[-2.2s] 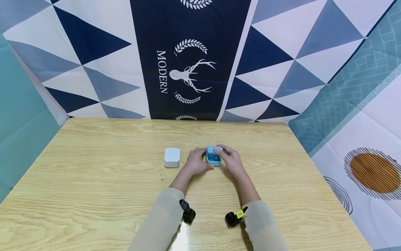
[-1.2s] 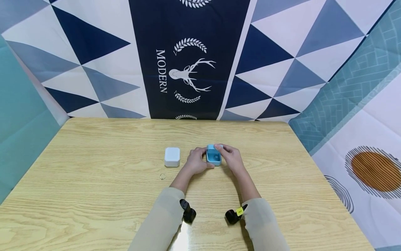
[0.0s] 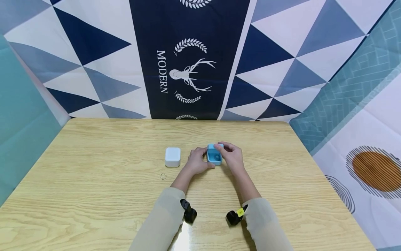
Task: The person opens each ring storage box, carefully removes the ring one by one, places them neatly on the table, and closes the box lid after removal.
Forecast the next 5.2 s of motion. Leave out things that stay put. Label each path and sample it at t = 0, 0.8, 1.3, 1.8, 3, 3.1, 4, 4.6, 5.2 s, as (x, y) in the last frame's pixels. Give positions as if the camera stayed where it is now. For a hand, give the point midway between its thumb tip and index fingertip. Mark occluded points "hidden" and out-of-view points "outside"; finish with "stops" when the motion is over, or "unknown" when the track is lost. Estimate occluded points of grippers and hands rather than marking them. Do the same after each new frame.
right hand: (223, 144) (223, 142) (224, 141) (224, 140) (230, 146) (230, 147) (226, 153) (223, 156) (221, 157)

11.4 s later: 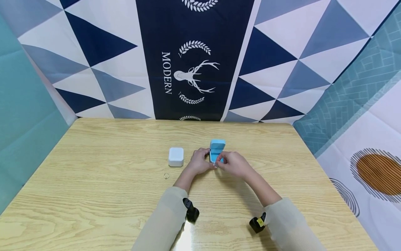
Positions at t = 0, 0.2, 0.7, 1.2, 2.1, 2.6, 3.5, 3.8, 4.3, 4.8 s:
small silver ring: (216, 165) (215, 166) (214, 168) (213, 170) (211, 172) stops
right hand: (223, 164) (223, 165) (220, 167) (219, 169) (218, 171) stops

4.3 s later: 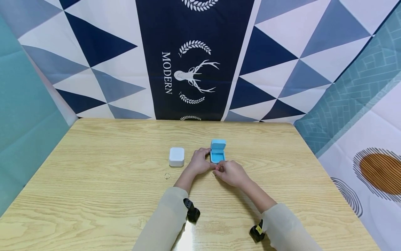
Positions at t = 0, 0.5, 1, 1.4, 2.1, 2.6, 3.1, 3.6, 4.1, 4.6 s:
right hand: (222, 173) (222, 173) (223, 170) (227, 163) (235, 147) (236, 142) (233, 141) (229, 141) stops

